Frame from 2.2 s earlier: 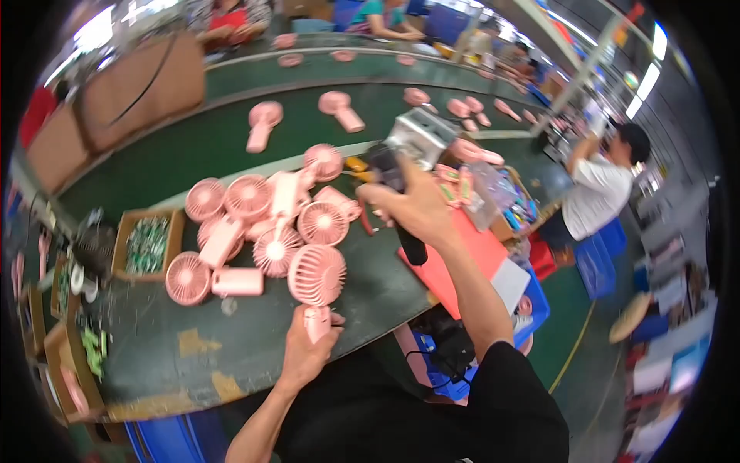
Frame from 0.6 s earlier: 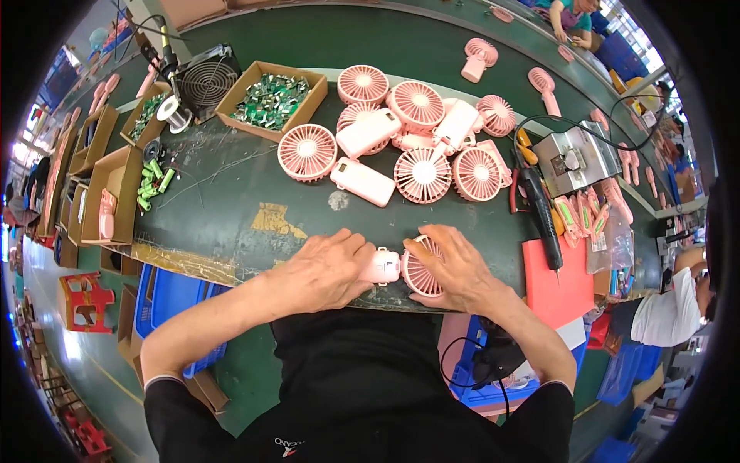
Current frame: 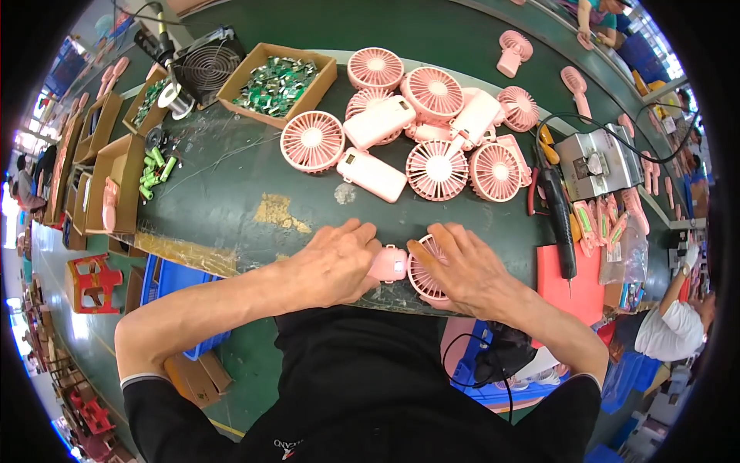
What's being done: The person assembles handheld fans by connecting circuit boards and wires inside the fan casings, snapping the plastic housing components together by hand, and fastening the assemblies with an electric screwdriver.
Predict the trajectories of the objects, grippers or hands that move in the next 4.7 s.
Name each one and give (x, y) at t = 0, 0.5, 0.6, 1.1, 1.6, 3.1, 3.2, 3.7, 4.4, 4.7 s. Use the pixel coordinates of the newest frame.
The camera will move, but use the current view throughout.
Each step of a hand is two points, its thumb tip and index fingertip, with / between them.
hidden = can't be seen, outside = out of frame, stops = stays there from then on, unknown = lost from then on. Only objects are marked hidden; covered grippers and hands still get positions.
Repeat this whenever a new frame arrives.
pink fan head: (432, 269) (413, 261) (412, 259) (428, 263) (431, 263) (348, 244) (347, 243) (370, 279) (392, 298) (398, 292)
pink handle casing with green battery: hidden hidden hidden hidden (374, 262) (336, 319) (333, 319) (323, 325) (313, 328) (310, 319)
pink handle cover: (384, 264) (366, 258) (364, 256) (382, 261) (292, 202) stops
left hand: (367, 283)/(370, 256) (355, 277)/(361, 252) (351, 275)/(358, 252) (367, 278)/(364, 254) (355, 273)/(354, 231) (340, 295)/(351, 293) (338, 293)/(349, 294) (340, 321)/(344, 319) (338, 335)/(344, 329) (340, 317)/(346, 314)
right hand: (435, 298)/(414, 245) (422, 286)/(416, 246) (420, 283)/(412, 246) (432, 295)/(413, 243) (432, 295)/(416, 241) (375, 298)/(372, 292) (379, 290)/(376, 278) (361, 293)/(344, 249) (388, 322)/(380, 269) (397, 300)/(396, 254)

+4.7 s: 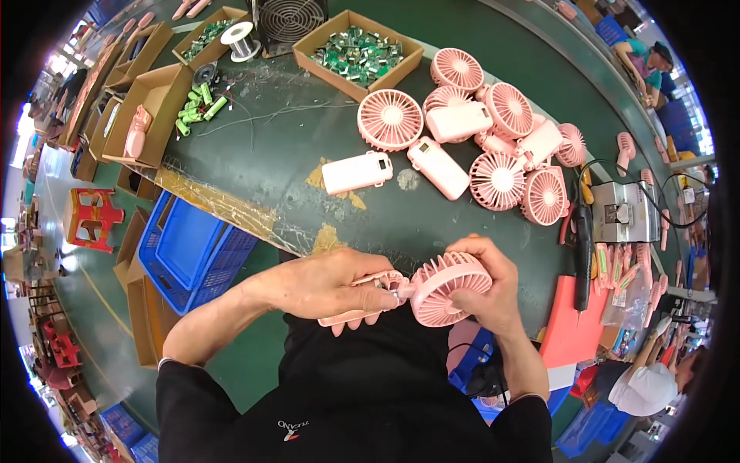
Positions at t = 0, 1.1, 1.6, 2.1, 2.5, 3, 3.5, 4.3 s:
pink fan head: (450, 288) (446, 276) (435, 280) (426, 271) (434, 264) (443, 262) (462, 276) (491, 308)
pink handle casing with green battery: (364, 297) (357, 268) (340, 263) (333, 259) (344, 249) (359, 252) (386, 274) (406, 311)
left hand: (396, 301)/(393, 300) (380, 246)/(382, 233) (372, 260)/(358, 233) (367, 254)/(351, 230) (376, 245)/(360, 219) (369, 225)/(387, 222) (398, 242)/(411, 256) (432, 310)/(421, 314)
right hand: (449, 296)/(454, 251) (461, 264)/(457, 241) (446, 263)/(440, 247) (436, 252)/(433, 239) (446, 244)/(444, 233) (454, 250)/(461, 233) (483, 266)/(483, 241) (489, 298)/(498, 259)

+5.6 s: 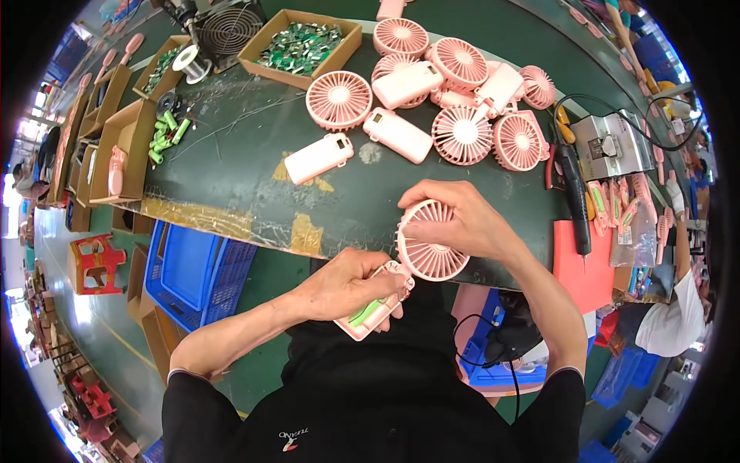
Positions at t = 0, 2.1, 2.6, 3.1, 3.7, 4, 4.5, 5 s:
pink fan head: (432, 240) (363, 215) (374, 219) (364, 215) (345, 219) (345, 221) (340, 219) (331, 219)
pink handle casing with green battery: (373, 301) (385, 286) (385, 285) (382, 284) (383, 279) (383, 279) (380, 274) (376, 268)
left hand: (405, 280)/(402, 294) (380, 273)/(388, 263) (387, 269)/(389, 265) (379, 270)/(385, 258) (374, 268)/(379, 254) (375, 265)/(374, 259) (373, 262)/(375, 250) (370, 259)/(372, 244)
right hand: (410, 233)/(409, 208) (400, 267)/(404, 264) (404, 263)/(412, 261) (401, 261)/(400, 259) (397, 258)/(396, 257) (397, 255)/(398, 254) (395, 258)/(396, 248) (388, 266)/(391, 250)

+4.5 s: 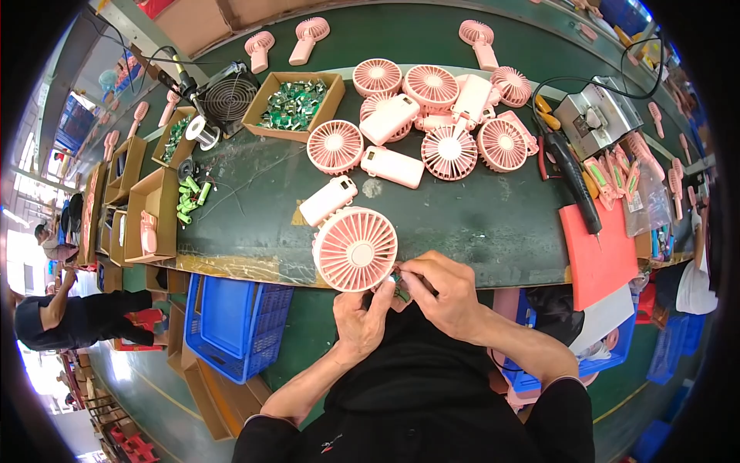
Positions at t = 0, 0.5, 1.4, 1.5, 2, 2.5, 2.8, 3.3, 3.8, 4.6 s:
pink fan head: (355, 249) (346, 250) (351, 264) (344, 253) (342, 243) (343, 240) (348, 240) (351, 253) (328, 248) (309, 248)
pink handle casing with green battery: (399, 293) (393, 287) (391, 287) (394, 285) (397, 290) (399, 292) (401, 295) (394, 305) (375, 302) (360, 294)
left hand: (390, 283)/(390, 272) (386, 280)/(387, 267) (386, 290)/(379, 270) (385, 287)/(383, 267) (377, 283)/(382, 263) (379, 284)/(384, 266) (380, 282)/(389, 267) (381, 293)/(388, 283) (356, 289)/(365, 282) (338, 278)/(351, 275)
right hand: (409, 275)/(408, 266) (404, 284)/(403, 268) (407, 281)/(398, 284) (409, 276)/(403, 281) (395, 268)/(394, 263) (398, 271)/(396, 266) (400, 275)/(401, 269) (397, 284)/(398, 281) (374, 279)/(374, 267) (346, 210)/(312, 193)

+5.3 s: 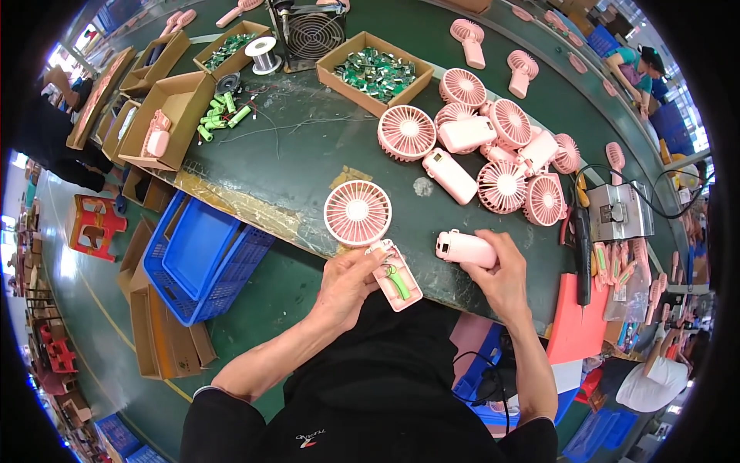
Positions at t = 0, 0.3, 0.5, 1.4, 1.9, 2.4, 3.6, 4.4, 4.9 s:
black electric screwdriver: (582, 255) (582, 255) (582, 255) (582, 255) (582, 255) (582, 255) (582, 255) (582, 255) (573, 240)
pink fan head: (357, 213) (364, 206) (367, 204) (374, 202) (369, 202) (367, 201) (430, 207) (477, 174) (558, 173)
pink handle casing with green battery: (394, 275) (406, 266) (411, 261) (412, 256) hidden hidden hidden hidden hidden
pink handle cover: (466, 249) (464, 252) (444, 253) (421, 250) (416, 252) (398, 244) (458, 283) (488, 253) (531, 227)
left hand: (380, 254)/(393, 254) (392, 246)/(403, 243) (394, 235)/(408, 238) (385, 218)/(412, 229) (397, 227)/(407, 227) (373, 226)/(381, 222) (448, 261)/(457, 250) (497, 274)/(497, 237) (541, 244)/(537, 240)
right hand: (469, 264)/(480, 233) (465, 274)/(476, 242) (443, 275)/(456, 247) (425, 266)/(439, 248) (421, 268)/(437, 254) (405, 271)/(416, 252) (438, 315)/(437, 314) (468, 269)/(488, 243) (560, 260)/(580, 242)

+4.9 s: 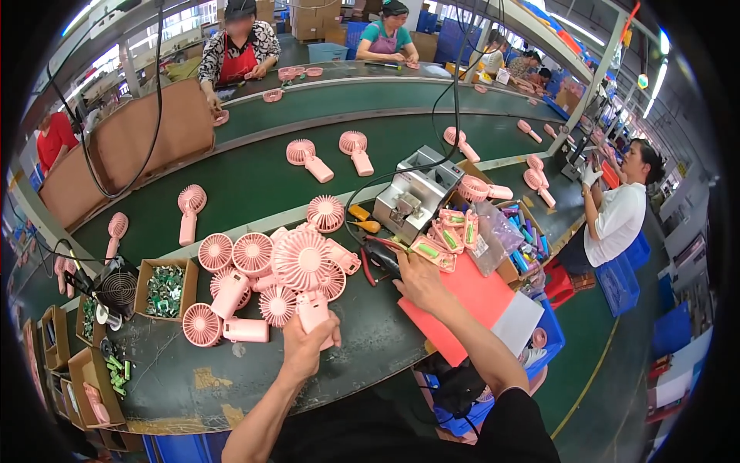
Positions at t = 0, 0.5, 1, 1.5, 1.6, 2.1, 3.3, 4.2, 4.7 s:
black electric screwdriver: (391, 262) (434, 207) (446, 152) (423, 160) (423, 164) (411, 184) (390, 186) (419, 163) (410, 175)
pink fan head: (303, 259) (323, 239) (331, 226) (330, 213) (333, 212) (347, 216) (347, 215) (339, 214) (332, 213)
pink handle cover: (314, 317) (326, 298) (336, 280) (336, 261) (340, 261) (349, 263) (348, 265) (343, 260) (340, 258)
left hand: (332, 321)/(331, 317) (342, 303)/(343, 292) (356, 286)/(353, 277) (357, 265)/(350, 255) (361, 266)/(355, 257) (364, 268)/(360, 255) (363, 269)/(360, 260) (361, 262)/(354, 253) (357, 258)/(352, 252)
right hand: (397, 283)/(400, 255) (450, 177)/(420, 177) (465, 143)/(446, 121) (413, 143)/(415, 140) (420, 141)/(419, 138) (441, 171)/(416, 142) (373, 188)/(378, 166) (407, 143)/(408, 144) (411, 156)/(405, 143)

